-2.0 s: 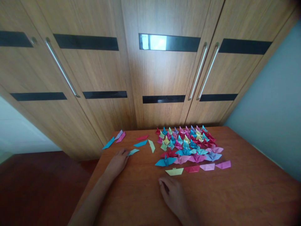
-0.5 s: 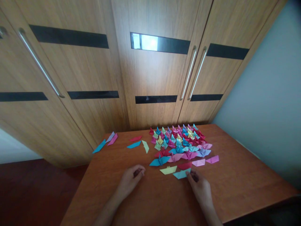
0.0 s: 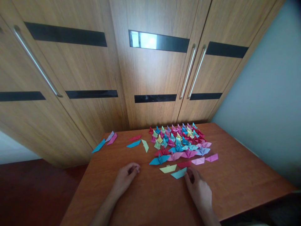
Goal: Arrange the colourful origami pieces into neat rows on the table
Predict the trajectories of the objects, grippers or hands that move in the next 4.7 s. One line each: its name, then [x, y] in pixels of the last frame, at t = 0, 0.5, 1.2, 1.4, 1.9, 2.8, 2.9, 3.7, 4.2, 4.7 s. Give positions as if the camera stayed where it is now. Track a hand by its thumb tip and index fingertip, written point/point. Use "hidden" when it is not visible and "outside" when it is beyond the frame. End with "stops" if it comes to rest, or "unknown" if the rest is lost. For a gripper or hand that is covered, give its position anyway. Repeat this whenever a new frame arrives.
blue paper boat: [134, 144] [134, 144] [134, 144] [134, 144] [134, 147] [165, 184] [166, 185] [195, 172] [193, 170] [193, 169]
left hand: [139, 167]/[140, 170] [138, 168]/[140, 170] [130, 157]/[131, 152] [131, 149]/[130, 144] [131, 151]/[131, 147] [162, 186]/[161, 187] [162, 187]/[162, 188] [151, 176]/[152, 178] [151, 177]/[152, 179] [151, 174]/[152, 177]
right hand: [188, 174]/[188, 170] [183, 177]/[185, 172] [189, 171]/[187, 168] [188, 171]/[186, 169] [188, 171]/[185, 169] [167, 181]/[166, 182] [170, 181]/[169, 182] [201, 168]/[203, 168] [198, 166]/[199, 166] [197, 168]/[197, 167]

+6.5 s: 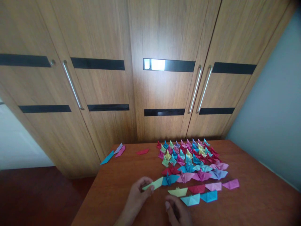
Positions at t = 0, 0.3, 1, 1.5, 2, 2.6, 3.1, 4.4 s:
light green paper boat: [154, 184] [163, 202] [226, 193] [231, 198] [226, 193] [223, 194] [227, 194] [227, 194]
blue paper boat: [107, 158] [107, 158] [107, 158] [107, 158] [107, 158] [107, 158] [107, 158] [139, 166]
left hand: [154, 187]/[153, 186] [163, 205]/[160, 204] [150, 187]/[150, 191] [151, 188]/[151, 193] [152, 191]/[152, 195] [152, 191]/[153, 194] [143, 181]/[144, 181] [137, 170]/[138, 171]
right hand: [168, 203]/[165, 198] [166, 203]/[164, 204] [230, 197]/[229, 193] [237, 198]/[238, 198] [230, 192]/[232, 193] [227, 194]/[228, 193] [162, 211]/[160, 215] [166, 207]/[163, 210]

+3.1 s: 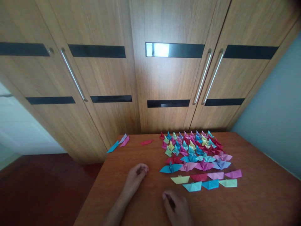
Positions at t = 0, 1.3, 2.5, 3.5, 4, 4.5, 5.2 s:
blue paper boat: [113, 148] [143, 155] [178, 187] [183, 197] [182, 198] [184, 196] [188, 199]
left hand: [146, 168]/[147, 169] [141, 159]/[141, 160] [161, 178]/[162, 186] [161, 177]/[162, 183] [161, 178]/[162, 184] [160, 179]/[162, 184] [147, 160]/[149, 160]
right hand: [165, 195]/[163, 198] [169, 192]/[166, 194] [184, 187]/[183, 194] [193, 196]/[198, 204] [186, 197]/[190, 199] [188, 197]/[192, 196] [157, 202]/[157, 209]

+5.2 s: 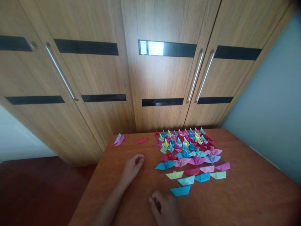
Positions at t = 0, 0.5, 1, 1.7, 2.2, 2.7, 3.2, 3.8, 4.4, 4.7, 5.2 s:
red paper boat: [142, 141] [142, 150] [142, 159] [165, 187] [188, 186] [199, 193] [199, 188] stops
pink paper boat: [120, 141] [120, 141] [120, 141] [120, 141] [120, 141] [120, 141] [120, 141] [120, 141] [120, 141] [121, 141] [128, 152]
right hand: [152, 198]/[153, 205] [153, 197]/[154, 205] [153, 194]/[154, 204] [164, 186]/[163, 188] [193, 185]/[190, 189] [205, 188]/[209, 194] [204, 185]/[207, 182] [170, 192]/[165, 187] [153, 197]/[147, 196] stops

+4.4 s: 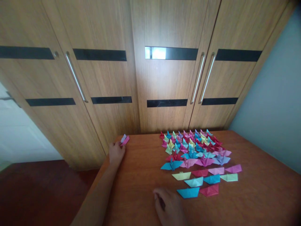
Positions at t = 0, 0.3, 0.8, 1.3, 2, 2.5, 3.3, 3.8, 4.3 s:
pink paper boat: [126, 141] [126, 140] [133, 150] [161, 169] [173, 182] [236, 181] [229, 190] [227, 187] [230, 188]
left hand: [124, 144]/[121, 143] [126, 143]/[123, 142] [131, 153]/[132, 152] [159, 172]/[157, 174] [166, 184]/[164, 190] [161, 176]/[160, 181] [160, 178]/[160, 183] [160, 178]/[159, 184] [152, 167]/[152, 171]
right hand: [160, 196]/[153, 195] [160, 196]/[153, 194] [160, 195]/[154, 195] [167, 187]/[167, 179] [178, 182]/[176, 187] [242, 183]/[241, 189] [234, 188]/[235, 188] [233, 186]/[234, 185] [170, 190]/[165, 189]

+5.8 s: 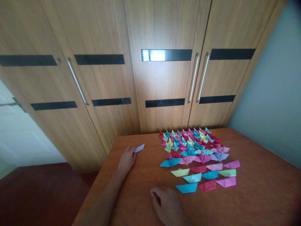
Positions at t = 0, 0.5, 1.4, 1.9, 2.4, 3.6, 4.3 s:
lavender paper boat: [139, 149] [148, 157] [170, 176] [251, 170] [247, 180] [245, 179] [239, 178]
left hand: [135, 153]/[137, 149] [145, 160]/[146, 160] [164, 179]/[163, 182] [157, 170]/[159, 172] stops
right hand: [157, 195]/[151, 198] [157, 191]/[151, 190] [177, 175]/[177, 173] [254, 170]/[259, 170] [250, 177]/[260, 176] [247, 176]/[253, 174] [240, 171]/[242, 169]

